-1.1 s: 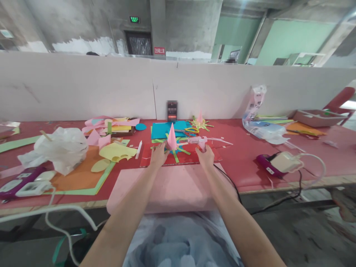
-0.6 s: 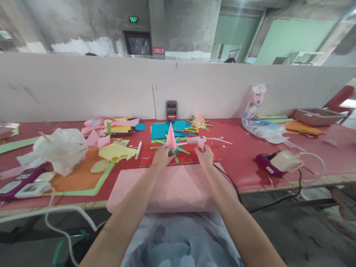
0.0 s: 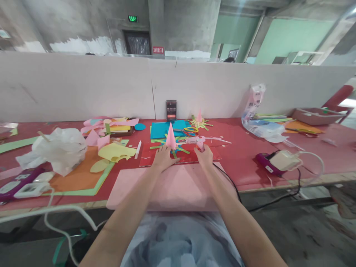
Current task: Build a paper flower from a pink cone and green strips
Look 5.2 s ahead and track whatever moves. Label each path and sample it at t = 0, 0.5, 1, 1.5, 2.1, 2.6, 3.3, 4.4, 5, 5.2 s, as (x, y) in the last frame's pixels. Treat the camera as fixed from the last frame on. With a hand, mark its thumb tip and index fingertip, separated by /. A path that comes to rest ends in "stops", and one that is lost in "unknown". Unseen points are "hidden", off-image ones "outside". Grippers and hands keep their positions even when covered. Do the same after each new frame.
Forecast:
pink hot glue gun: (198, 141) (193, 143) (193, 143) (192, 143) (193, 143) (193, 143) (211, 144) stops
left hand: (179, 158)/(173, 152) (173, 157)/(172, 152) (173, 156)/(172, 157) (172, 155)/(172, 157) (169, 150)/(168, 151) stops
right hand: (195, 148)/(201, 144) (194, 149)/(198, 144) (193, 150)/(197, 145) (193, 150)/(197, 145) (193, 150)/(197, 145) (194, 150)/(198, 145) (209, 146)/(217, 145) (182, 156)/(177, 149) (178, 160)/(174, 153) (178, 161)/(174, 155)

